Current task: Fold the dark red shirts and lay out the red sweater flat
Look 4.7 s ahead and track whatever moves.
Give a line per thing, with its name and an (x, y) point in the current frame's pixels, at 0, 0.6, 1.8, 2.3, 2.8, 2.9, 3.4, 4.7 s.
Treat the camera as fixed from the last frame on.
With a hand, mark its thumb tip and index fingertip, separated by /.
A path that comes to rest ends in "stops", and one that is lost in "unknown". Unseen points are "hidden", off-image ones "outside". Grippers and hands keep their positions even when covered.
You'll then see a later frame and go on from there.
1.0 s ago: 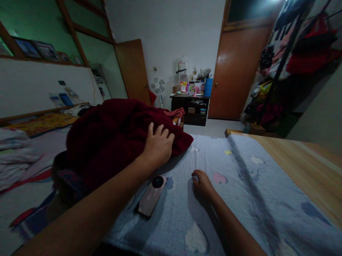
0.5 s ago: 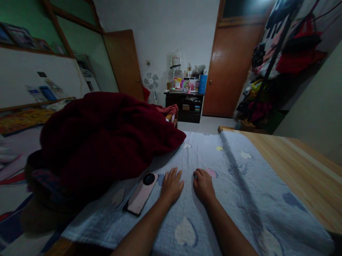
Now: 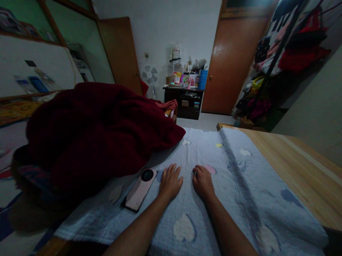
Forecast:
dark red sweater: (104, 132) (104, 132) (122, 136) (148, 148) (167, 156) (172, 158) (183, 159) (192, 168)
left hand: (181, 177)/(180, 168) (181, 176)/(181, 167) (163, 164)/(163, 168) unknown
right hand: (195, 175)/(192, 171) (195, 174)/(193, 170) (196, 174)/(193, 171) (195, 170)/(192, 163) (194, 179)/(191, 169) (202, 175)/(200, 166) (207, 184)/(208, 172) (206, 200)/(209, 170)

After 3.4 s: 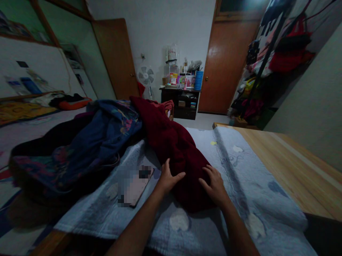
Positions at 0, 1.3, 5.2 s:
dark red sweater: (177, 155) (184, 162) (200, 162)
left hand: (183, 173)/(169, 158) (205, 230)/(221, 216) (189, 159)/(195, 152)
right hand: (201, 179)/(202, 168) (199, 193)/(202, 166) unknown

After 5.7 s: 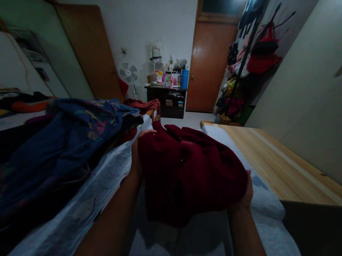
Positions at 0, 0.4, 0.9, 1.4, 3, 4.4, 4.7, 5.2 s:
dark red sweater: (190, 172) (178, 180) (174, 184) (175, 180) (176, 148) (178, 150) stops
right hand: (231, 174)/(225, 159) (199, 175)/(205, 159) (204, 186)/(197, 166) (195, 177)/(187, 164) (198, 148)/(198, 138) (209, 151)/(210, 147) (205, 147)/(205, 146) (195, 155)/(201, 155)

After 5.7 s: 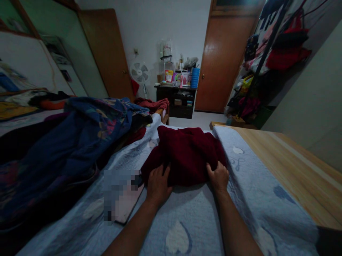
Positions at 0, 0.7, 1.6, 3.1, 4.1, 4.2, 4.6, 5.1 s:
dark red sweater: (186, 156) (185, 157) (185, 157) (171, 149) (171, 150) (171, 150) (172, 149) (184, 152)
right hand: (208, 164)/(215, 164) (210, 164)/(215, 164) (217, 179)/(214, 159) (203, 168)/(207, 161) (187, 148)/(187, 142) (188, 147)/(188, 142) (199, 134)/(196, 131) (207, 132)/(204, 127)

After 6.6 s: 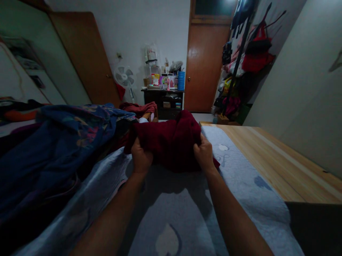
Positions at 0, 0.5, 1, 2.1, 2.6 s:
dark red sweater: (172, 144) (176, 166) (173, 164) (181, 181) (181, 178)
left hand: (154, 141)/(149, 130) (146, 151)/(148, 137) unknown
right hand: (196, 145)/(192, 134) (208, 161)/(206, 153) (206, 155)/(206, 140) (199, 149)/(200, 148) (206, 140)/(203, 138)

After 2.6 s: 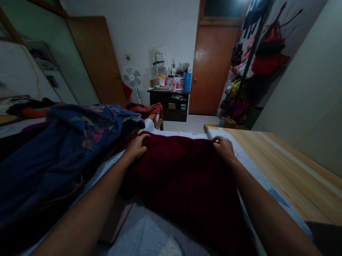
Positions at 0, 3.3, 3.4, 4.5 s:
dark red sweater: (187, 185) (197, 175) stops
left hand: (144, 148)/(151, 138) (161, 138)/(160, 132) (161, 140)/(161, 134) (146, 155)/(146, 150)
right hand: (215, 145)/(211, 142) (217, 136)/(219, 135) (216, 138)/(219, 137) (235, 160)/(228, 155)

